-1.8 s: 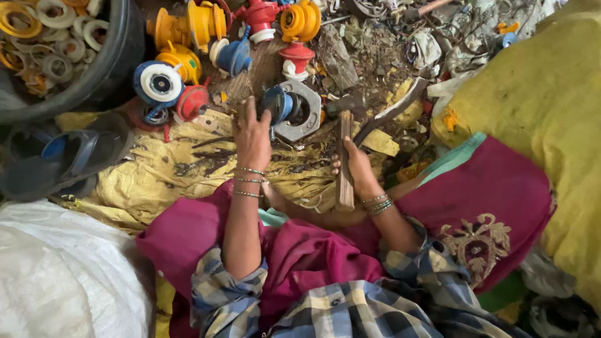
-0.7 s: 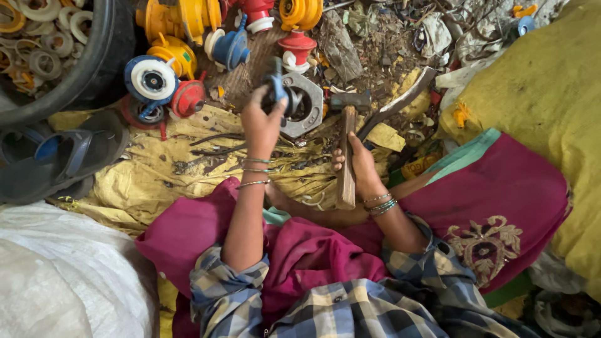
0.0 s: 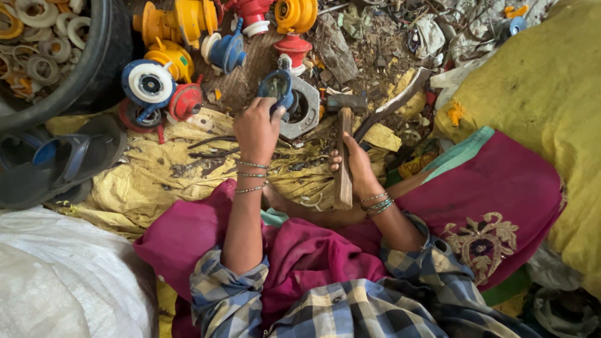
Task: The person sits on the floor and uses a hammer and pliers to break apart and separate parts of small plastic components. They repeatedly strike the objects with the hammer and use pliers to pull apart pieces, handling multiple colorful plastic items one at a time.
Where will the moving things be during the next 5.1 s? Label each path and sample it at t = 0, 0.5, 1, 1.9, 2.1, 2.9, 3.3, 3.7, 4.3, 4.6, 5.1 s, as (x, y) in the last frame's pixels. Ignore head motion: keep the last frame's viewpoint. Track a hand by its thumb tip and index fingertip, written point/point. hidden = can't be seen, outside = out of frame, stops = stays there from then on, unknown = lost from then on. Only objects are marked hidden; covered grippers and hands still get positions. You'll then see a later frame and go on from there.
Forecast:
hammer with wooden handle: (345, 145) (342, 145) (331, 148) (328, 143) (330, 142) (335, 149) stops
metal pliers: (219, 146) (219, 146) (219, 146) (236, 136) (231, 138) (277, 104) (250, 92) (247, 89) (236, 123) (241, 123) (252, 107)
left hand: (284, 110)/(276, 103) (285, 112)/(271, 115) (276, 102)/(272, 102) (225, 120)/(222, 117) (225, 121)/(222, 112) (267, 132)/(266, 124) (242, 67)/(239, 72) (243, 58)/(239, 53) (227, 121)/(225, 114) (223, 114)/(214, 111) (236, 91)/(226, 93)
right hand: (346, 135)/(340, 146) (344, 135)/(338, 145) (317, 142)/(325, 160) (315, 135)/(318, 132) (318, 131)/(330, 123) (275, 148)/(266, 144) (269, 107)/(256, 117) (275, 95)/(258, 102) (243, 139)/(229, 138) (247, 139)/(236, 138) (261, 114)/(283, 63)

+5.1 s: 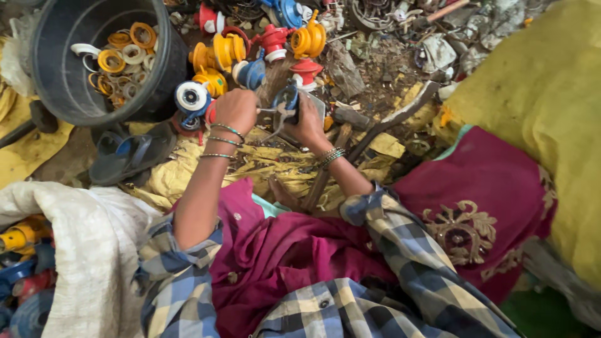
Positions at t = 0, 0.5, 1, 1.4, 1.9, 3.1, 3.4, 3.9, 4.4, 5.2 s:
blue gas regulator: (287, 100) (284, 101) (277, 104) (278, 106) (269, 107) (269, 102) (270, 102) (273, 100) (296, 96) (297, 99)
hammer with wooden handle: (336, 150) (336, 150) (336, 150) (336, 150) (334, 155) (316, 114) (315, 121) (425, 73) (341, 98) (356, 115)
metal pliers: (272, 118) (271, 122) (258, 134) (269, 137) (270, 138) (270, 121) (276, 116) (277, 120) (295, 117) (292, 117)
left hand: (258, 105)/(251, 106) (273, 159)/(252, 106) (252, 150)/(239, 148) (253, 156)/(248, 153) (273, 160)/(255, 159) (262, 129)/(259, 133) (270, 119)/(269, 123) (266, 127)/(266, 131) (283, 124)/(284, 130) (283, 115)/(282, 120)
right hand: (280, 124)/(298, 83) (280, 124)/(295, 86) (288, 131)/(278, 95) (309, 118)/(319, 90) (322, 154)/(328, 155) (326, 139)/(339, 122) (325, 144)/(337, 128) (432, 56)/(463, 28) (349, 129)/(362, 121) (354, 141)/(362, 136)

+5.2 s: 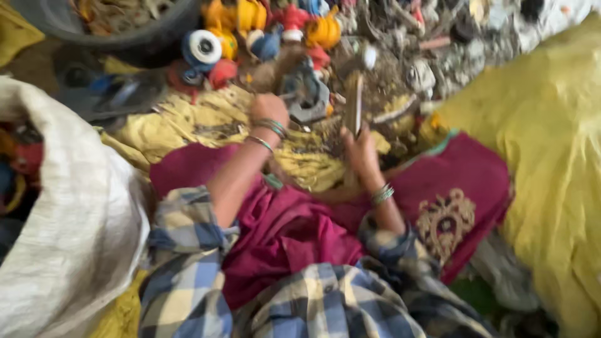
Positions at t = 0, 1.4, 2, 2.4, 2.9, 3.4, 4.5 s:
blue gas regulator: (301, 82) (299, 86) (302, 84) (302, 84) (317, 97) stops
hammer with wooden handle: (355, 108) (532, 70) (493, 80) (353, 118) (520, 91) (412, 96) (342, 144)
metal pliers: (285, 100) (282, 106) (285, 104) (286, 105) (293, 114) (289, 114) (284, 84)
left hand: (278, 97)/(275, 101) (265, 116)/(263, 121) (265, 115)/(263, 117) (269, 114)/(267, 117) (274, 126)/(272, 131) (290, 131)/(273, 119) (272, 69)/(273, 64)
right hand: (340, 135)/(346, 133) (506, 92)/(494, 82) (438, 140)/(441, 126) (346, 141)/(347, 146) (473, 134)/(457, 130) (390, 121)/(381, 129) (340, 143)/(331, 152)

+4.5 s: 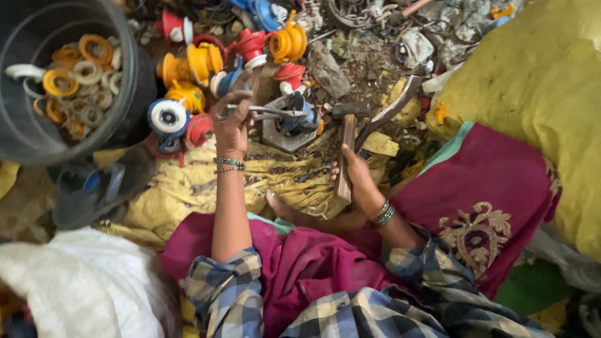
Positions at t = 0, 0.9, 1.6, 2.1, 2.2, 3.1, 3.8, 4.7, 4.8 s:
blue gas regulator: (300, 115) (261, 99) (275, 115) (276, 119) (275, 119) (276, 113) (275, 115) (270, 119) (276, 116)
hammer with wooden handle: (347, 147) (348, 150) (350, 145) (335, 122) (325, 125) (320, 128) (548, 72) (427, 88) (324, 138)
metal pliers: (264, 113) (248, 126) (275, 143) (289, 150) (288, 150) (290, 145) (287, 143) (281, 144) (281, 149)
left hand: (245, 104)/(246, 95) (253, 127)/(258, 140) (297, 154)/(294, 160) (315, 174)/(306, 173) (313, 172)/(305, 170) (318, 175)/(310, 172) (313, 175)/(305, 169) stops
right hand: (345, 146)/(339, 158) (348, 151)/(341, 162) (336, 144)/(334, 147) (334, 147)/(343, 144) (328, 149)/(339, 143) (334, 144)/(342, 148) (526, 102)/(506, 80) (396, 112)/(398, 105) (335, 148)/(346, 148)

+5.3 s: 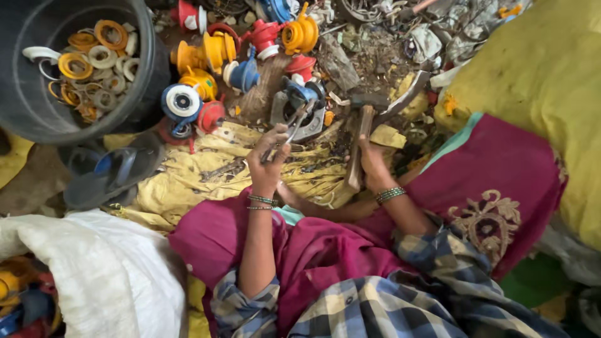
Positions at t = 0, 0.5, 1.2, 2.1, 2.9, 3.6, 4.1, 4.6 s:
blue gas regulator: (302, 95) (307, 97) (308, 100) (326, 112) (295, 140) (297, 143) (300, 148) (317, 153)
metal pliers: (290, 129) (276, 128) (263, 137) (258, 150) (237, 162) stops
left hand: (289, 145)/(286, 137) (246, 135)/(242, 131) (220, 142)/(224, 134) (281, 127)/(253, 105) (270, 140)/(286, 116) (292, 137)/(295, 124) (305, 151)/(296, 122) (335, 166)/(323, 133)
right hand: (360, 135)/(352, 144) (335, 105)/(334, 99) (315, 110)/(320, 99) (336, 134)/(346, 100) (302, 173)/(313, 123) (302, 167)/(309, 129) (306, 170)/(313, 132) (321, 177)/(319, 146)

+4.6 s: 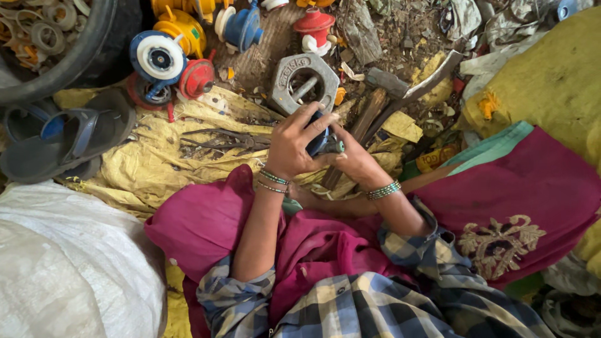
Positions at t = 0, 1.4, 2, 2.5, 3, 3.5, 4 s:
blue gas regulator: (319, 134) (314, 120) (307, 116) (314, 120) (311, 122) (322, 118) (316, 124)
left hand: (342, 156)/(332, 114) (317, 124)/(314, 96) (309, 105)/(303, 95) (319, 114)/(314, 91) (311, 105)/(314, 95) (336, 131)/(323, 90) (315, 126)/(321, 102)
right hand: (319, 159)/(320, 121) (325, 128)/(314, 126) (318, 129)/(317, 114) (338, 112)/(316, 126) (331, 115)/(314, 128) (351, 100)/(326, 139) (332, 120)/(332, 114)

